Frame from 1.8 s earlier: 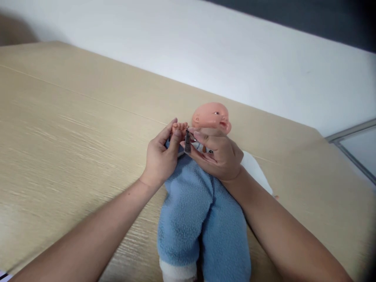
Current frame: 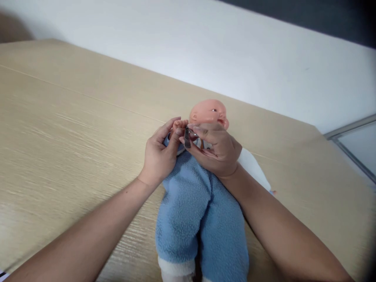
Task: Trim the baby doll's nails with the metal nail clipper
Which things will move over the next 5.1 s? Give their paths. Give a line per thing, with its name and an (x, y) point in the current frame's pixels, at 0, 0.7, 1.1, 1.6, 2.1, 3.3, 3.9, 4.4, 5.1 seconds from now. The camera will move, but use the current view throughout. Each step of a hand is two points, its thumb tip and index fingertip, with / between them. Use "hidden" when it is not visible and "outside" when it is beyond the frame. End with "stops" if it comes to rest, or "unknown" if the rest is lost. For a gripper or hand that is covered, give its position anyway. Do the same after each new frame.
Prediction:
metal nail clipper: (189, 136) (190, 135) (194, 132) (196, 128) (189, 131) (190, 133) (190, 132) (191, 133) (197, 129)
right hand: (186, 139)/(189, 130) (187, 138)/(193, 130) (187, 137)/(194, 126) (186, 138)/(197, 119) (183, 140)/(189, 123) (185, 138)/(193, 128) (187, 137)/(191, 129) (187, 136)/(191, 129) (185, 140)/(196, 122)

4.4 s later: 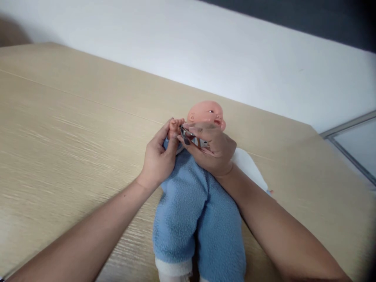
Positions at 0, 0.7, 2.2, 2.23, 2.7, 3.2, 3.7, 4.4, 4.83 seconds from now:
metal nail clipper: (187, 134) (192, 130) (184, 131) (184, 130) (184, 129) (198, 115) (192, 119) stops
right hand: (184, 137)/(186, 130) (181, 141)/(191, 123) (182, 135)/(187, 129) (182, 135)/(188, 129) (181, 134)/(189, 126) (191, 120)/(208, 108) (185, 130)/(200, 113) (189, 129)/(203, 115) (186, 130)/(200, 117)

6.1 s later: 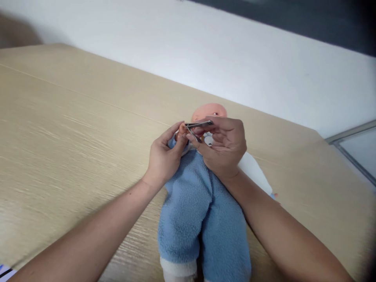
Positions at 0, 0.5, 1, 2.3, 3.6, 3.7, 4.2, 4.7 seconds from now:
metal nail clipper: (197, 126) (200, 125) (200, 125) (279, 183) (253, 127) (249, 124) (237, 120) (234, 127)
baby doll in blue overalls: (200, 185) (201, 185) (200, 185) (198, 187) (207, 187) (210, 183) (222, 172) (222, 179)
left hand: (188, 131)/(187, 123) (189, 132)/(188, 122) (190, 131)/(189, 123) (149, 134)/(149, 126) (239, 151)/(229, 165) (237, 149)/(231, 164) (228, 150)/(230, 154) (227, 152)/(228, 148)
right hand: (189, 136)/(208, 117) (187, 139)/(208, 120) (190, 136)/(211, 117) (287, 174)/(277, 171) (270, 114)/(254, 125) (268, 108)/(252, 114) (245, 114)/(230, 112) (248, 127)/(228, 115)

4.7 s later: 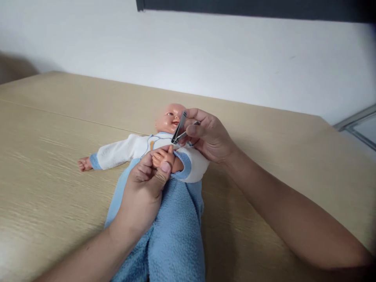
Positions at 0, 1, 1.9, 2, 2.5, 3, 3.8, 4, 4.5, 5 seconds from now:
metal nail clipper: (180, 128) (183, 130) (183, 127) (184, 127) (185, 126) (190, 118) (179, 132) (177, 135) stops
baby doll in blue overalls: (164, 190) (162, 189) (160, 194) (160, 194) (161, 194) (159, 194) (154, 191) stops
left hand: (173, 158)/(175, 153) (176, 157)/(177, 160) (180, 157)/(176, 150) (181, 157)/(176, 150) (180, 158)/(174, 150) (178, 156)/(176, 155) (200, 175)/(190, 168) stops
right hand: (186, 128)/(178, 116) (185, 126)/(185, 124) (187, 120)/(179, 113) (186, 121)/(178, 114) (188, 120)/(183, 113) (192, 111)/(188, 107) (175, 118)/(163, 122) (174, 122)/(163, 127) (171, 122)/(163, 123) (172, 122)/(161, 128)

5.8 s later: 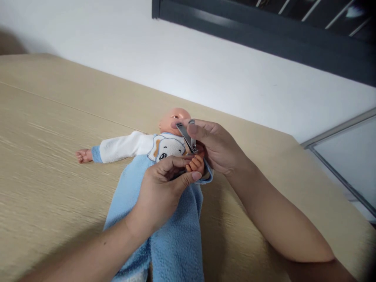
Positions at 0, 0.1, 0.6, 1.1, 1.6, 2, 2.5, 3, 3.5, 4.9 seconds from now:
metal nail clipper: (187, 137) (187, 138) (186, 144) (186, 143) (186, 139) (186, 138) (186, 140) (186, 139) (185, 140) (184, 150)
left hand: (210, 171)/(198, 166) (209, 172)/(198, 166) (209, 174)/(199, 169) (210, 175)/(200, 168) (210, 174)/(200, 168) (210, 172)/(200, 165) (210, 172)/(199, 166) (209, 172)/(197, 167) (210, 171)/(198, 167) (213, 181)/(201, 172)
right hand: (188, 122)/(173, 128) (187, 124)/(172, 129) (181, 129)/(174, 138) (178, 124)/(169, 133) (188, 120)/(171, 131) (186, 121)/(171, 125) (185, 124)/(171, 129) (185, 123)/(175, 135) (184, 125)/(173, 131) (177, 135)/(172, 145)

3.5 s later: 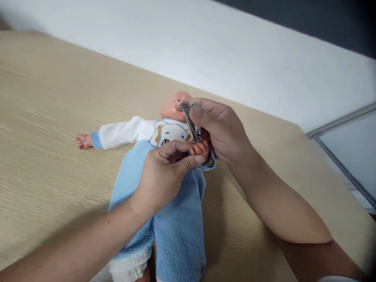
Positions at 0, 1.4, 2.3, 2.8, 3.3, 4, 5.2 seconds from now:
metal nail clipper: (191, 121) (190, 132) (190, 116) (188, 117) (188, 122) (187, 128) (189, 123)
left hand: (217, 154)/(204, 151) (219, 164)/(207, 156) (217, 158)/(205, 153) (219, 158)/(206, 153) (218, 156)/(205, 151) (215, 156)/(206, 154) (213, 153)/(208, 145)
right hand: (191, 103)/(177, 112) (183, 113)/(176, 127) (183, 117)/(174, 109) (181, 119)/(172, 113) unknown

